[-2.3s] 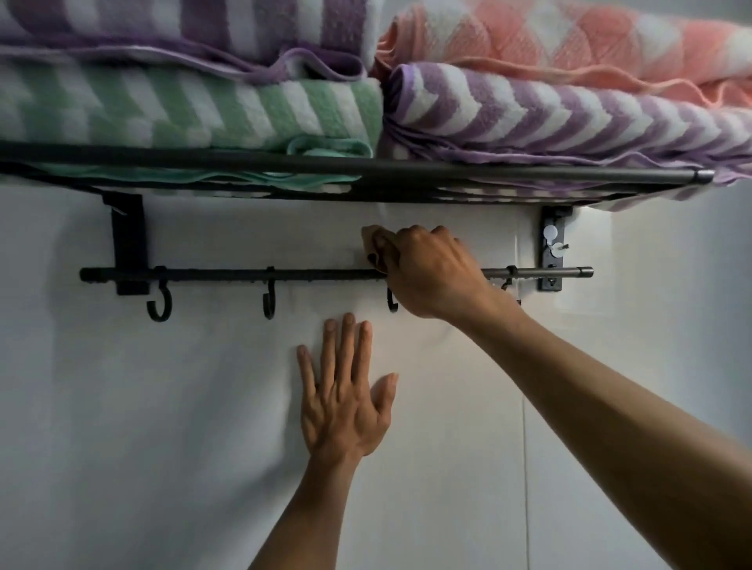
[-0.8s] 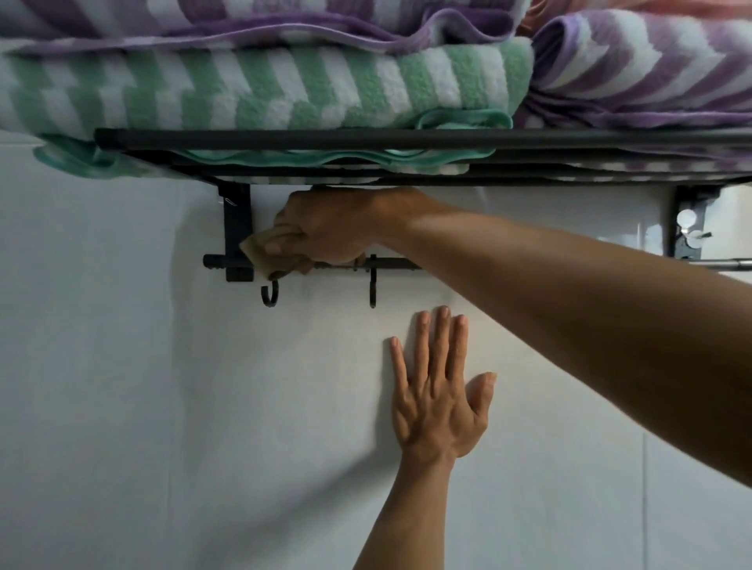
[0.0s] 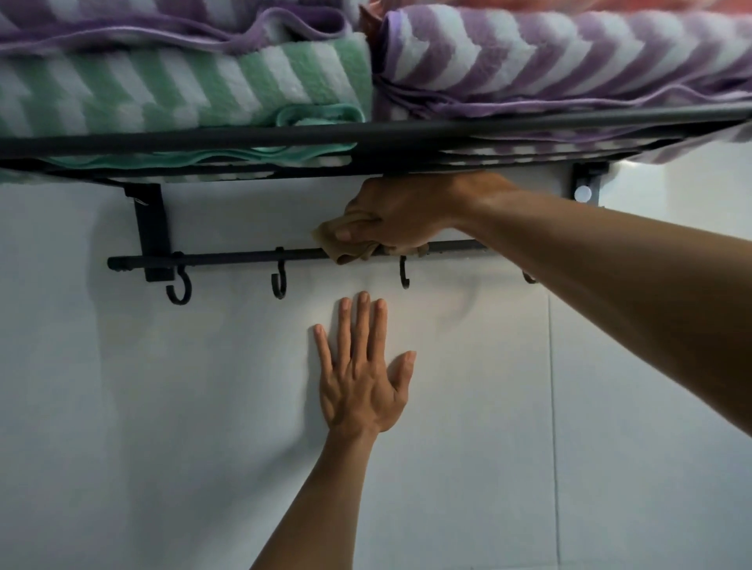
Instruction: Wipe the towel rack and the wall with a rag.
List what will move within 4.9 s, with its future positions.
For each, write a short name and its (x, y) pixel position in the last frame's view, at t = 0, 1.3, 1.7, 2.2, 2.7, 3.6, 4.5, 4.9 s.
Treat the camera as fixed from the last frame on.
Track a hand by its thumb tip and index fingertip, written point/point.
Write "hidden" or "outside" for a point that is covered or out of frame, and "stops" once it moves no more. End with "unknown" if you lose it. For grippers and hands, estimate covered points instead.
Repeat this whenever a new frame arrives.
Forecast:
tan rag: (344, 239) (568, 224) (688, 218) (581, 277) (549, 274) (559, 286) (570, 300) (476, 324)
right hand: (337, 228)/(367, 242) (578, 213)/(588, 225) (710, 207)/(671, 236) (599, 266)/(593, 264) (562, 258)/(552, 253) (577, 263)/(563, 265) (603, 284)/(580, 280) (519, 302)/(491, 295)

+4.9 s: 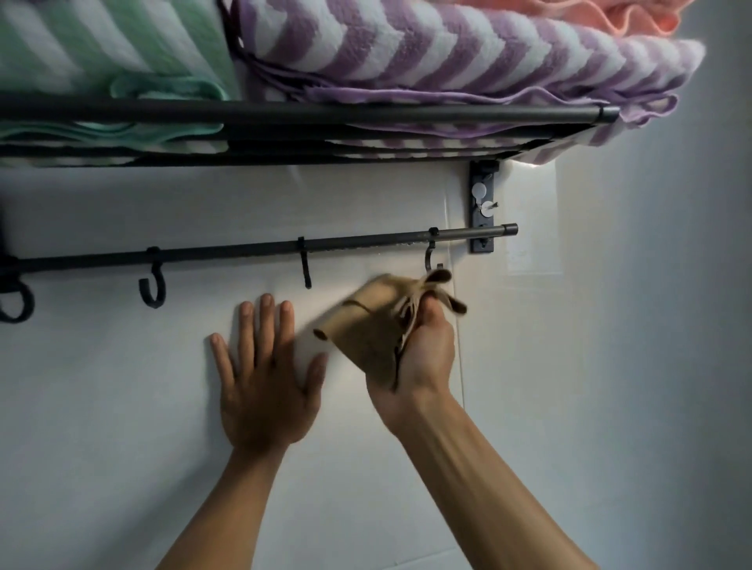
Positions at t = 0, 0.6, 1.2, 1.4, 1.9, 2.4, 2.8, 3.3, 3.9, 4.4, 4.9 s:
tan rag: (378, 322) (326, 264) (345, 267) (402, 244) (389, 258) (361, 271) (343, 267) (316, 279) (309, 349) (205, 271) (241, 279)
left hand: (315, 354)/(276, 307) (315, 360)/(282, 305) (318, 354)/(280, 305) (316, 355)/(280, 304) (317, 354)/(279, 305) (316, 353)/(279, 304) (316, 350)/(278, 305) (291, 361)/(265, 315) (83, 380)/(56, 329) (90, 383)/(50, 329) (89, 382)/(49, 329)
right hand: (420, 296)/(390, 291) (317, 258)/(319, 265) (339, 265)/(340, 266) (414, 229)/(403, 237) (422, 229)/(399, 236) (383, 247)/(372, 242) (349, 256)/(342, 248) (319, 268)/(307, 260) (335, 333)/(314, 325) (208, 263)/(190, 255) (249, 267)/(236, 267)

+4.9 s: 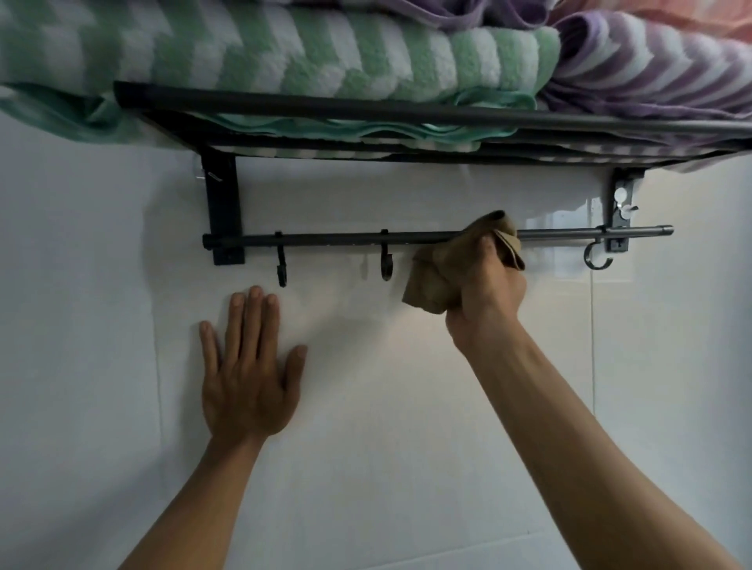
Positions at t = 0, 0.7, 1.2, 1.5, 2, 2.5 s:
tan rag: (458, 261) (453, 269) (438, 271) (385, 286) (353, 329) (277, 284)
left hand: (295, 346)/(262, 298) (296, 346)/(263, 296) (296, 346)/(262, 297) (295, 346)/(262, 297) (296, 346)/(263, 297) (296, 353)/(272, 318)
right hand: (460, 251)/(464, 249) (473, 233)/(463, 236) (454, 236)/(442, 246) (396, 242)/(387, 251) (378, 311)/(360, 296) (286, 253)/(287, 259)

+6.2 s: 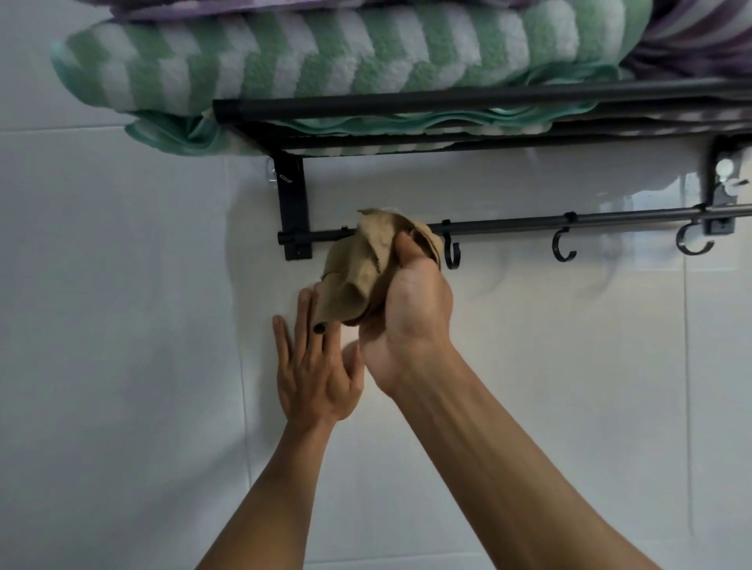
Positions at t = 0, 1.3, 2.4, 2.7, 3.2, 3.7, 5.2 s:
tan rag: (367, 266) (669, 328) (423, 316) (383, 317) (396, 332) (408, 397) (423, 445)
left hand: (357, 348)/(331, 301) (357, 349)/(327, 305) (332, 356)/(302, 318) (312, 361)/(296, 328) (302, 369)/(284, 332) (303, 371)/(284, 334) (305, 439)/(295, 402)
right hand: (388, 238)/(368, 231) (641, 293)/(682, 280) (345, 315)/(360, 260) (349, 344)/(347, 287) (350, 349)/(352, 300) (400, 408)/(385, 376) (414, 482)/(430, 436)

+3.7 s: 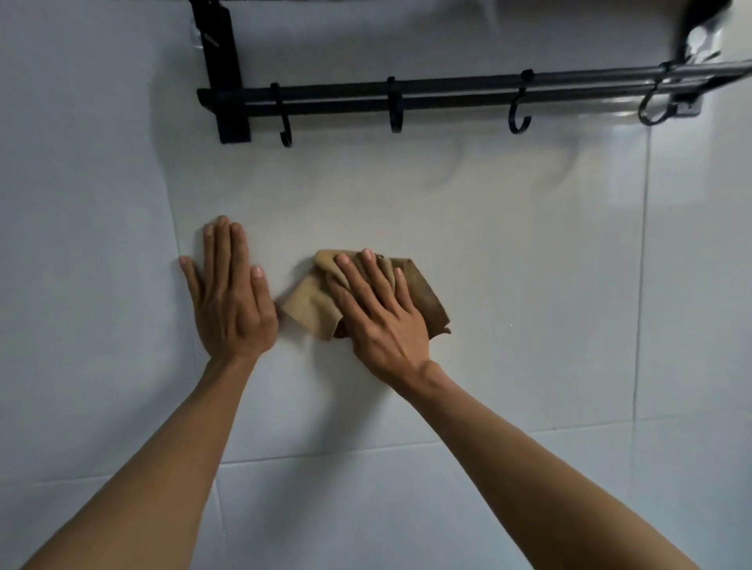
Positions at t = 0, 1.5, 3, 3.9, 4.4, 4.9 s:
tan rag: (362, 294) (380, 344) (365, 413) hidden hidden outside
left hand: (249, 266)/(226, 226) (255, 337)/(243, 300) (377, 290)/(356, 323) unknown
right hand: (355, 306)/(337, 271) (371, 381)/(385, 333) (419, 340)/(384, 358) unknown

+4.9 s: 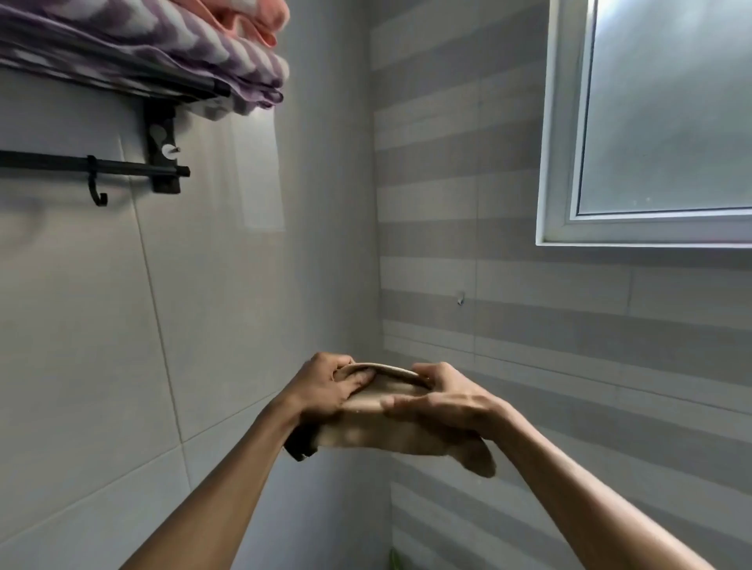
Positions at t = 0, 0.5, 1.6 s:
tan rag: (385, 417) (428, 351) (460, 307)
left hand: (374, 370)/(353, 391) (413, 364)/(414, 341) (453, 310)/(451, 306)
right hand: (383, 402)/(396, 398) (445, 362)/(441, 353) (480, 336)/(469, 310)

